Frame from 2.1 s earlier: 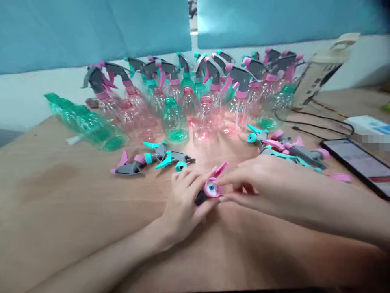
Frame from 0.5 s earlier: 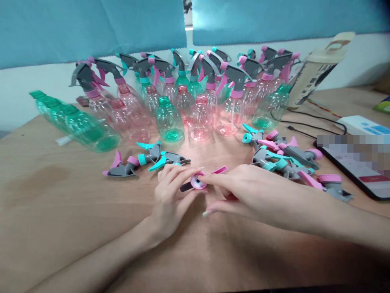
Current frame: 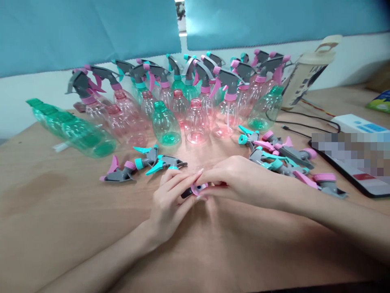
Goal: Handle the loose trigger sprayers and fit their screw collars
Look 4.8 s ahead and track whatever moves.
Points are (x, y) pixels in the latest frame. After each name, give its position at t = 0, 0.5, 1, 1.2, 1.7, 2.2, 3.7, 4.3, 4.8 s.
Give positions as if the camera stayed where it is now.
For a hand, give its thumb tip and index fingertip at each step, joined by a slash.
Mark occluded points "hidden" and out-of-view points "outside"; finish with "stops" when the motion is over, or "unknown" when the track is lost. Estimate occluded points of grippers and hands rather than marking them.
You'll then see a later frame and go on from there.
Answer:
pink and grey trigger sprayer: (197, 190) (199, 188) (202, 189) (203, 190) (201, 191) (207, 197) stops
left hand: (201, 193)/(205, 180) (200, 191)/(202, 187) (199, 191)/(204, 187) (201, 192)/(205, 187) (204, 196)/(207, 185) (213, 206)/(209, 189) (212, 205)/(209, 191) (214, 208)/(208, 194) (211, 203)/(207, 193)
right hand: (203, 196)/(199, 194) (203, 194)/(207, 193) (207, 197)/(208, 193) (208, 198)/(211, 195) (210, 198)/(210, 200) (205, 190)/(218, 196) (222, 193)/(227, 202) (221, 194)/(232, 204) (210, 195)/(220, 201)

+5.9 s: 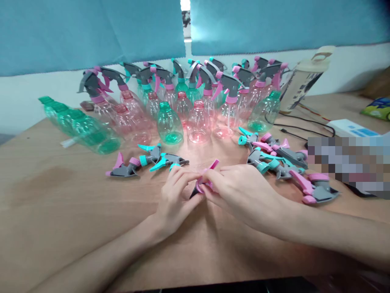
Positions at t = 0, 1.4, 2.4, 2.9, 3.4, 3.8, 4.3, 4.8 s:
pink and grey trigger sprayer: (203, 184) (237, 152) (250, 164) (260, 153) stops
teal and grey trigger sprayer: (171, 160) (171, 160) (180, 165) (214, 168) (209, 172) (204, 172) (203, 174) (205, 175)
left hand: (203, 187)/(204, 182) (202, 187)/(198, 170) (185, 171)/(181, 163) (212, 179)/(224, 168) (211, 181)/(216, 169) (207, 180)/(211, 165) stops
right hand: (208, 184)/(213, 186) (240, 160)/(241, 156) (238, 174)/(242, 168) (224, 183)/(217, 167) (221, 165)/(216, 177) (223, 173)/(214, 171) (215, 201)/(208, 174) (215, 200)/(208, 176)

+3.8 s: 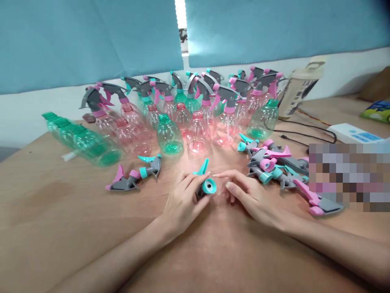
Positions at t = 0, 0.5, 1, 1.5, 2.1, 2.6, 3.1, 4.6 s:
teal and grey trigger sprayer: (206, 184) (205, 187) (206, 188) (207, 187) (213, 190) (215, 192) (217, 194) (211, 189)
left hand: (209, 193)/(212, 177) (208, 191)/(210, 181) (210, 192)/(212, 180) (211, 192)/(213, 180) (214, 198)/(220, 185) (214, 199)/(220, 189) (218, 202)/(220, 194) (216, 198)/(217, 185)
right hand: (225, 186)/(215, 183) (218, 216)/(210, 187) (218, 216)/(210, 188) (218, 208)/(212, 186) (217, 206)/(214, 193) (218, 207)/(213, 190) (218, 210)/(215, 198) (221, 207)/(216, 189)

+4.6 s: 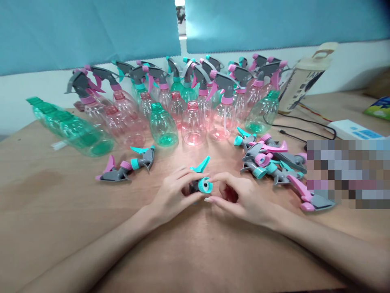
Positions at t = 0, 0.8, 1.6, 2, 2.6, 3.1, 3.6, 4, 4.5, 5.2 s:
left hand: (207, 192)/(208, 180) (207, 195)/(214, 179) (208, 197)/(215, 185) (208, 193)/(211, 180) stops
right hand: (211, 201)/(207, 183) (211, 200)/(206, 188) (211, 203)/(215, 201) (215, 197)/(213, 197) (218, 192)/(213, 189) (217, 193)/(211, 191) (217, 192)/(211, 190) (217, 193)/(216, 196) (215, 194)/(213, 189) (215, 192)/(209, 185)

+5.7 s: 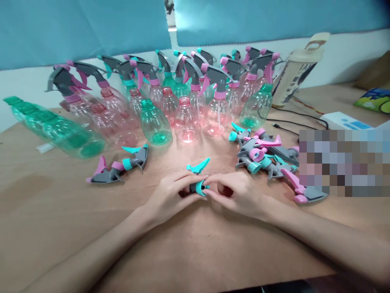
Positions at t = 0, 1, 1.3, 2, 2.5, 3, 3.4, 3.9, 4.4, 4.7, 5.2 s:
pink and grey trigger sprayer: (251, 151) (251, 151) (251, 151) (251, 151) (251, 151) (254, 152) (257, 153) (243, 165) (249, 172) (251, 173) (247, 165)
teal and grey trigger sprayer: (197, 186) (199, 187) (199, 187) (197, 180) (208, 161) (252, 158) (240, 164) (227, 172) (232, 182) (237, 182) (236, 170)
pink and grey trigger sprayer: (307, 190) (307, 190) (307, 190) (307, 190) (311, 188) (314, 186) (309, 191) (310, 203) (297, 193) (303, 196) (303, 196)
left hand: (204, 196)/(208, 180) (204, 196)/(206, 182) (204, 198)/(206, 181) (201, 189)/(205, 175) (214, 171)/(218, 159) (274, 155)/(279, 133) (264, 164)/(259, 147) (257, 150)/(251, 141) (263, 152)/(259, 151) (259, 199)/(258, 167) (253, 180)/(250, 150)
right hand: (208, 191)/(205, 187) (209, 199)/(204, 193) (208, 196)/(207, 190) (213, 192)/(209, 179) (266, 148)/(264, 141) (282, 187)/(291, 149) (280, 171)/(284, 143) (265, 168)/(267, 143) (270, 155)/(271, 138) (249, 157)/(245, 135) (248, 147)/(246, 144)

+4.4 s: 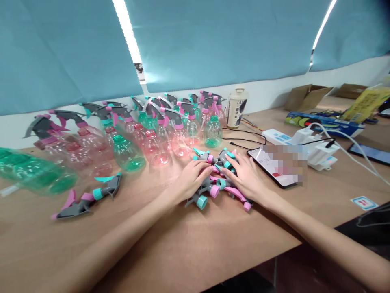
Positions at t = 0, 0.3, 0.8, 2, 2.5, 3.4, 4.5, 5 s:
pink and grey trigger sprayer: (210, 187) (211, 187) (209, 181) hidden (214, 179) stops
teal and grey trigger sprayer: (198, 199) (202, 197) (202, 187) stops
pink and grey trigger sprayer: (74, 208) (74, 208) (74, 208) (65, 222) (93, 213) (146, 212) (154, 204) (154, 207)
teal and grey trigger sprayer: (110, 186) (110, 186) (110, 186) (110, 186) (112, 196) (113, 190) stops
left hand: (213, 169)/(215, 168) (213, 208)/(212, 181) (210, 193)/(207, 169) (74, 227)/(73, 211) (101, 210)/(98, 206) (155, 216)/(157, 207) (163, 210)/(163, 199) (163, 213)/(164, 199)
right hand: (223, 170)/(226, 156) (207, 174)/(205, 157) (206, 166)/(208, 163) (205, 186)/(201, 175) (112, 219)/(101, 204) (161, 211)/(159, 213) (166, 224)/(160, 203) (164, 223)/(161, 208)

